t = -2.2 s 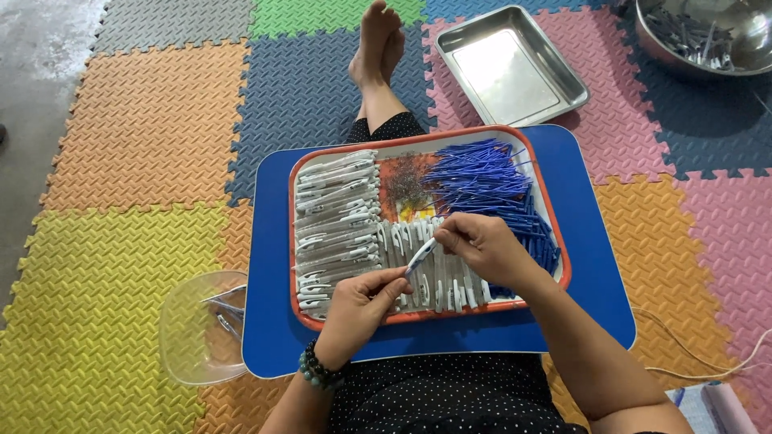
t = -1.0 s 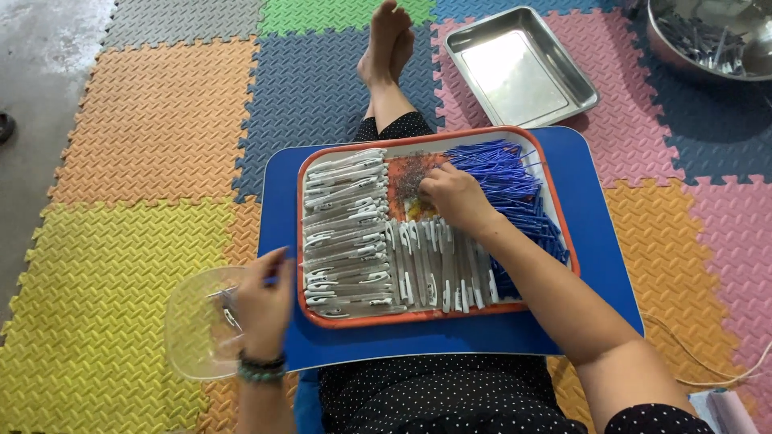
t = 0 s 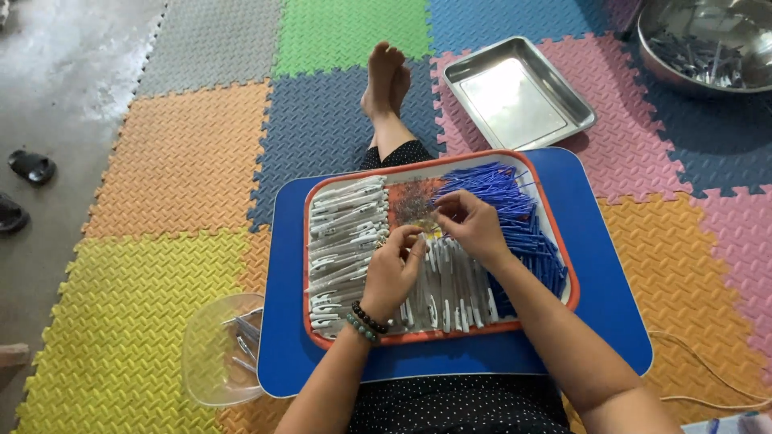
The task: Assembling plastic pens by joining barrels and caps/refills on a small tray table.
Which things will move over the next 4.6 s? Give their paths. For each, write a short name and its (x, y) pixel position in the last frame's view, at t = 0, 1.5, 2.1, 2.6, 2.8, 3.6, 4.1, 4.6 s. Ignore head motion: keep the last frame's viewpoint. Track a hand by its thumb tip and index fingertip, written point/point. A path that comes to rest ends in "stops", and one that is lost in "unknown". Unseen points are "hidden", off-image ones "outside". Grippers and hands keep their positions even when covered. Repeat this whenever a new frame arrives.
grey pen barrel with white clip: hidden (405, 260) (409, 270) (416, 277) (409, 277) (402, 279) (411, 285) (410, 279)
thin blue ink refill: hidden hidden hidden hidden hidden (489, 219) (441, 249) hidden
left hand: (422, 242)/(420, 232) (406, 258)/(410, 242) (404, 273)/(415, 258) (416, 285)/(427, 276) (406, 283)/(423, 274) (403, 299)/(403, 273) (409, 305)/(412, 281) (406, 306)/(408, 280)
right hand: (435, 220)/(435, 203) (425, 225)/(426, 220) (420, 254)/(424, 242) (426, 273)/(426, 264) (427, 283)/(417, 273) (500, 217)/(501, 208) (470, 220)/(473, 215) (459, 233)/(444, 213)

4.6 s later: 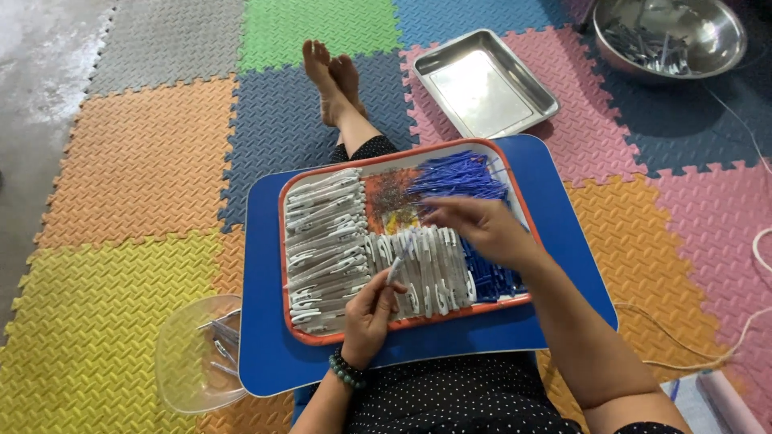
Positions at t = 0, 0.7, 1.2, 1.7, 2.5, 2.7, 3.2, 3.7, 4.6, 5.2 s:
blue pen plunger: hidden hidden (476, 225) (417, 259) (423, 233) (406, 237) (420, 242) (421, 247) hidden hidden
left hand: (392, 294)/(394, 268) (383, 292)/(383, 267) (392, 294)/(396, 271) (410, 283)/(411, 276) (394, 271)/(409, 254) (396, 266)/(411, 252) (401, 294)/(416, 274) (396, 306)/(406, 284) (393, 303)/(402, 285) (393, 304)/(400, 283)
right hand: (442, 220)/(426, 201) (492, 240)/(489, 233) (481, 220)/(476, 216) (430, 247)/(420, 234) (427, 216)/(419, 218) (424, 220)/(416, 224) (433, 228)/(427, 222) (434, 241)/(423, 232) (422, 261)/(421, 259) (416, 255)/(423, 268)

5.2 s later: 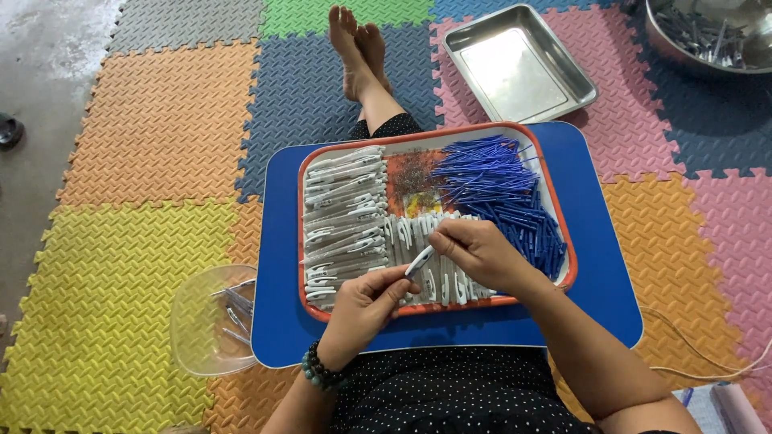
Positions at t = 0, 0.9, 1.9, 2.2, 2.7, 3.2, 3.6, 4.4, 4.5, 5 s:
grey pen barrel with white clip: (417, 263) (419, 265) (236, 338) stops
grey pen barrel with white clip: hidden hidden hidden hidden hidden (426, 249) (423, 255) (387, 242) (392, 240) (411, 256)
left hand: (407, 289)/(414, 268) (410, 292)/(416, 269) (264, 325)/(265, 342) (266, 342)/(269, 355) (302, 271)/(303, 235) (431, 278)/(431, 250) (424, 287)/(429, 262) (394, 272)/(387, 242) (394, 273)/(391, 245) (404, 284)/(410, 263)
right hand: (433, 240)/(439, 255) (430, 236)/(454, 262) (433, 207)/(436, 200) (439, 207)/(439, 201) (431, 230)/(429, 225) (431, 233)/(426, 224) (431, 235)/(431, 223) (515, 193)/(512, 186) (515, 191)/(509, 177) (524, 178)/(519, 169)

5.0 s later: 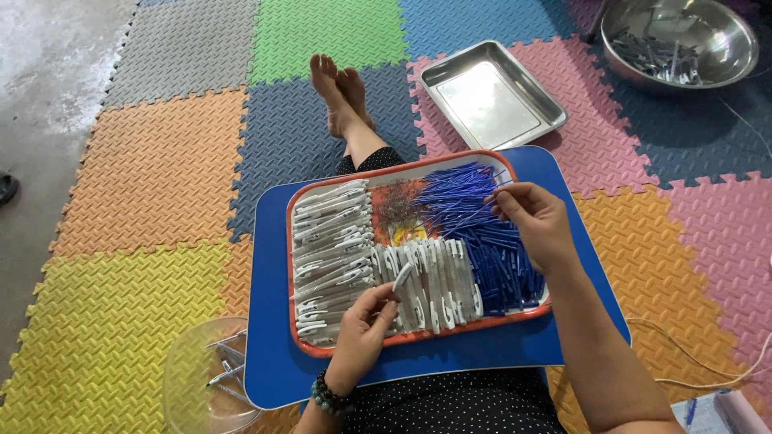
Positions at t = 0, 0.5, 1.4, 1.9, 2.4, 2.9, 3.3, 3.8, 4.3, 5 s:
grey pen barrel with white clip: (401, 280) (415, 288) (400, 287) (415, 294) (412, 291) (413, 288) (413, 289) (412, 288) (193, 344) hidden
thin blue ink refill: (485, 203) (449, 247) hidden hidden hidden hidden hidden hidden hidden hidden
blue pen plunger: hidden hidden (478, 234) (431, 256) (427, 261) (430, 269) hidden hidden hidden hidden
left hand: (395, 308)/(400, 287) (408, 314)/(413, 294) (397, 315)/(399, 292) (410, 322)/(415, 300) (404, 321)/(409, 294) (402, 318)/(405, 298) (401, 318)/(405, 300) (400, 319)/(403, 300) (192, 365)/(180, 359) (410, 309)/(422, 299)
right hand: (501, 199)/(497, 191) (478, 221)/(473, 214) (483, 244)/(482, 234) (434, 268)/(433, 236) (432, 261)/(428, 247) (436, 264)/(433, 266) (431, 271)/(430, 272) (430, 270)/(425, 267) (427, 223)/(426, 220) (417, 230)/(424, 227)

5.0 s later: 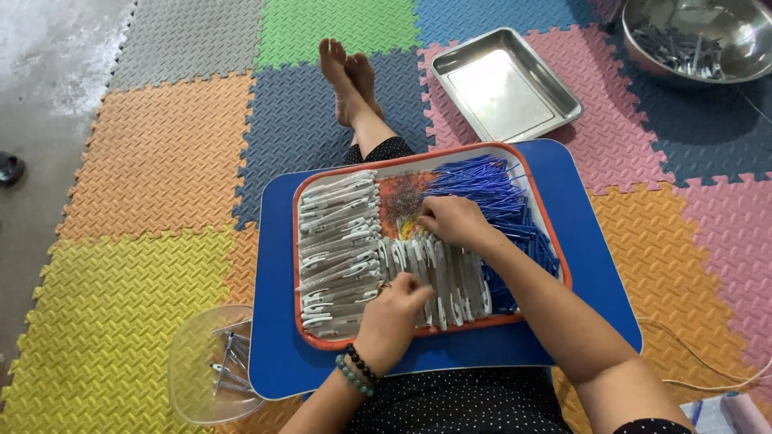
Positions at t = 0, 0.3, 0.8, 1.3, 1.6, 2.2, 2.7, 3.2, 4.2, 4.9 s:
grey pen barrel with white clip: hidden (424, 302) (426, 293) (406, 304) (408, 301) (415, 296) (395, 286) (400, 285) (404, 286) (384, 282)
left hand: (414, 303)/(426, 293) (415, 311)/(422, 310) (421, 292)/(426, 282) (410, 304)/(412, 278) (410, 303)/(412, 278) (412, 308)/(420, 286) (398, 304)/(396, 278) (394, 302)/(403, 285) (400, 302)/(402, 281) (384, 300)/(383, 274)
right hand: (421, 223)/(428, 220) (419, 233)/(417, 228) (419, 217)/(417, 209) (414, 278)/(407, 263) (418, 282)/(413, 271) (436, 304)/(420, 285) (513, 226)/(513, 220) (502, 213)/(500, 204) (475, 246)/(465, 241) (503, 244)/(509, 245)

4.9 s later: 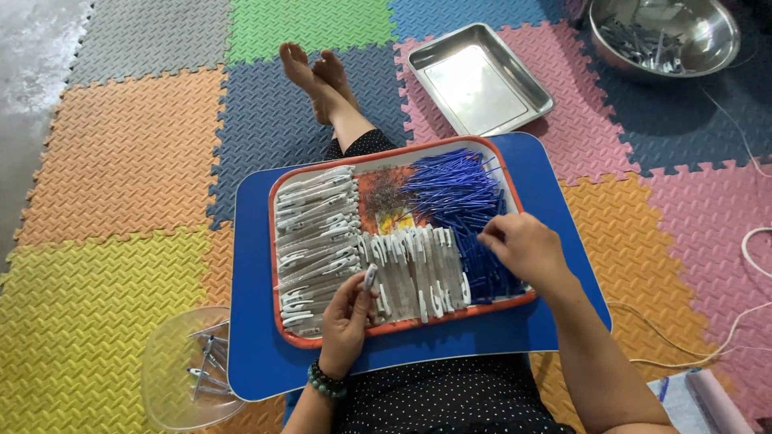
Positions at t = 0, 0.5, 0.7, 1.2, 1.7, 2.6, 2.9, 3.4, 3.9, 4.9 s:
grey pen barrel with white clip: (369, 280) (381, 278) (385, 279) (389, 282) (393, 280) (392, 279) (393, 280) (394, 280) (394, 277) (394, 283)
blue pen plunger: hidden (473, 230) (435, 243) (405, 253) (406, 259) hidden hidden hidden hidden hidden
left hand: (369, 298)/(368, 272) (378, 300)/(381, 277) (382, 300)/(385, 279) (384, 303)/(388, 282) (389, 305)/(390, 288) (386, 301)/(390, 286) (390, 303)/(391, 287) (390, 298)/(389, 285) (386, 295)/(389, 282) (387, 303)/(393, 289)
right hand: (485, 239)/(491, 239) (477, 235)/(477, 231) (441, 238)/(436, 224) (414, 249)/(410, 236) (412, 250)/(409, 251) (407, 267)/(402, 265) (403, 260)/(415, 274) (401, 251)/(418, 277) (406, 253)/(410, 271) (403, 266)/(422, 273)

